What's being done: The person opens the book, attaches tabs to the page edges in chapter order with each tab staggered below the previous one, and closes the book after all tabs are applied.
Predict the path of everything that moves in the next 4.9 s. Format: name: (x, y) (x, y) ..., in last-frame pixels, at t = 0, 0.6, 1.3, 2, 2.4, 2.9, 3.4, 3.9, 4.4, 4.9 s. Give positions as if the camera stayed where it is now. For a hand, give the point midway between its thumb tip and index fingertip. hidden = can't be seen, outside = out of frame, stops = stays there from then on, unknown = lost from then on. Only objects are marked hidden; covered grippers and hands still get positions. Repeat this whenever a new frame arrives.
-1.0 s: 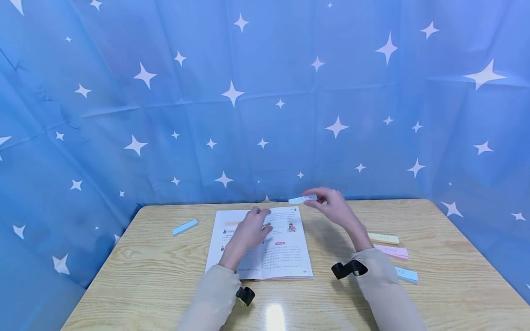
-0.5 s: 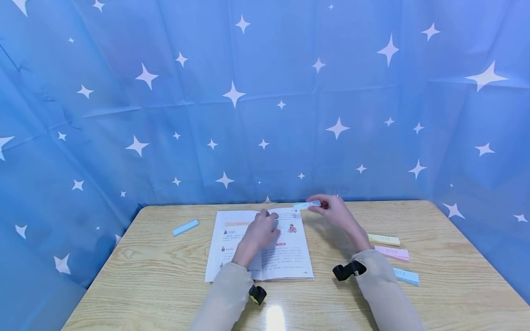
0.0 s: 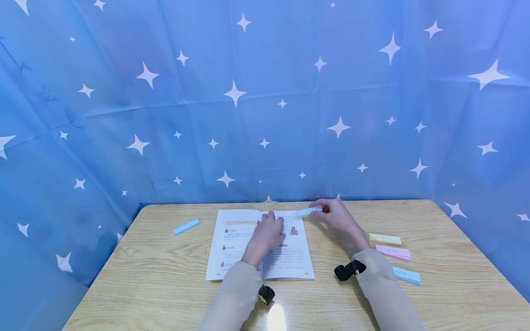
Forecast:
left hand: (290, 228) (297, 228) (303, 225) stops
right hand: (318, 210) (316, 214) (316, 215) (316, 215) (317, 209) (307, 215) (306, 219) stops

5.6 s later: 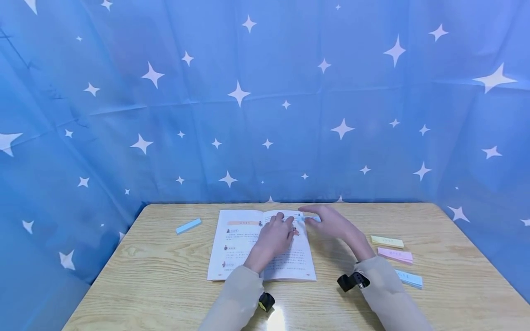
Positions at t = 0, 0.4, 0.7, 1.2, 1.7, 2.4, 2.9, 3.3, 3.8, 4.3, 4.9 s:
left hand: (300, 225) (295, 226) (290, 228) (283, 235) (274, 239) (261, 250) (252, 258) (249, 262) stops
right hand: (309, 215) (310, 218) (312, 224) (316, 232) (311, 238) (310, 253) (309, 265) (311, 267) (306, 271) (303, 268) (302, 258)

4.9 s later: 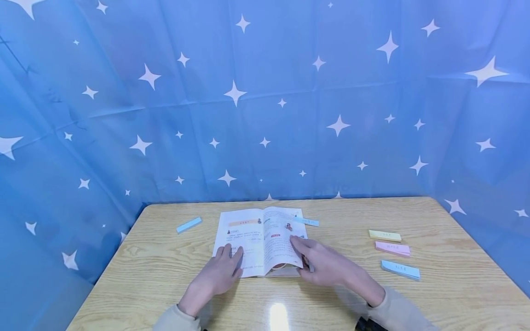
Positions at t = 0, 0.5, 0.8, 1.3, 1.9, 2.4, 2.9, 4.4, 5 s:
light blue index tab: (306, 221) (310, 211) (308, 201) (293, 187) (274, 181) (266, 189) (254, 181) (219, 208) (215, 218)
left hand: (248, 260) (249, 260) (249, 260) (249, 258) (254, 238) (262, 222) (266, 223) (242, 235) (243, 239)
right hand: (300, 253) (303, 248) (298, 246) (292, 241) (282, 239) (272, 239) (268, 245) (267, 258) (268, 263)

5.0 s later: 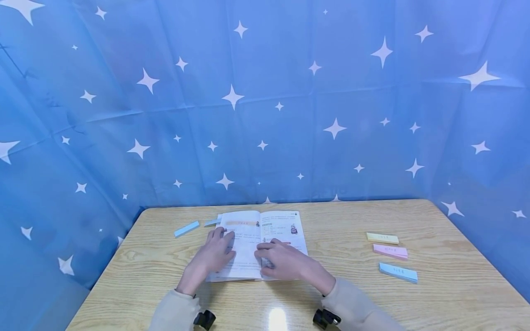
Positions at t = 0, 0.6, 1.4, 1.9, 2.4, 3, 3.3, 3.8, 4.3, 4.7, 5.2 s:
left hand: (241, 243) (243, 247) (251, 252) stops
right hand: (266, 266) (265, 266) (260, 250) (259, 226) (263, 222) (261, 223) (260, 225) (262, 231) (262, 238) (262, 245) (260, 253)

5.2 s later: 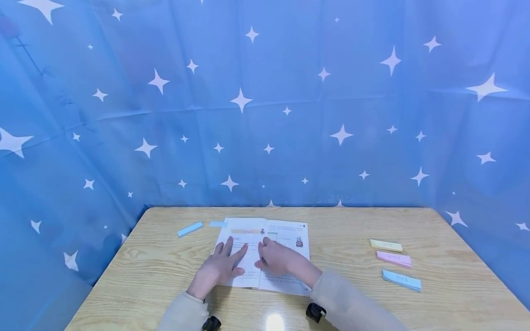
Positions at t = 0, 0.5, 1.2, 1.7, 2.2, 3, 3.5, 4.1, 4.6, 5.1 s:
right hand: (263, 256) (264, 286) (272, 285) (271, 281) (280, 274) (298, 246) (321, 229) (347, 217) (367, 215) (381, 224)

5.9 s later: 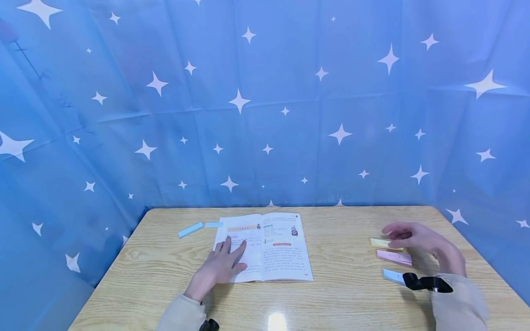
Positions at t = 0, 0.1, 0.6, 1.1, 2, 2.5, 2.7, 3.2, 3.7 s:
yellow index tab pad: (386, 244) (386, 244) (386, 244) (385, 242) (383, 230) (369, 219) (364, 217) (344, 216) (319, 224)
left hand: (252, 253) (252, 253) (252, 253) (252, 253) (253, 242) (258, 232) (259, 231) (266, 226) (275, 228)
right hand: (394, 240) (394, 241) (393, 246) (392, 245) (387, 232) (375, 221) (370, 219) (349, 217) (327, 224)

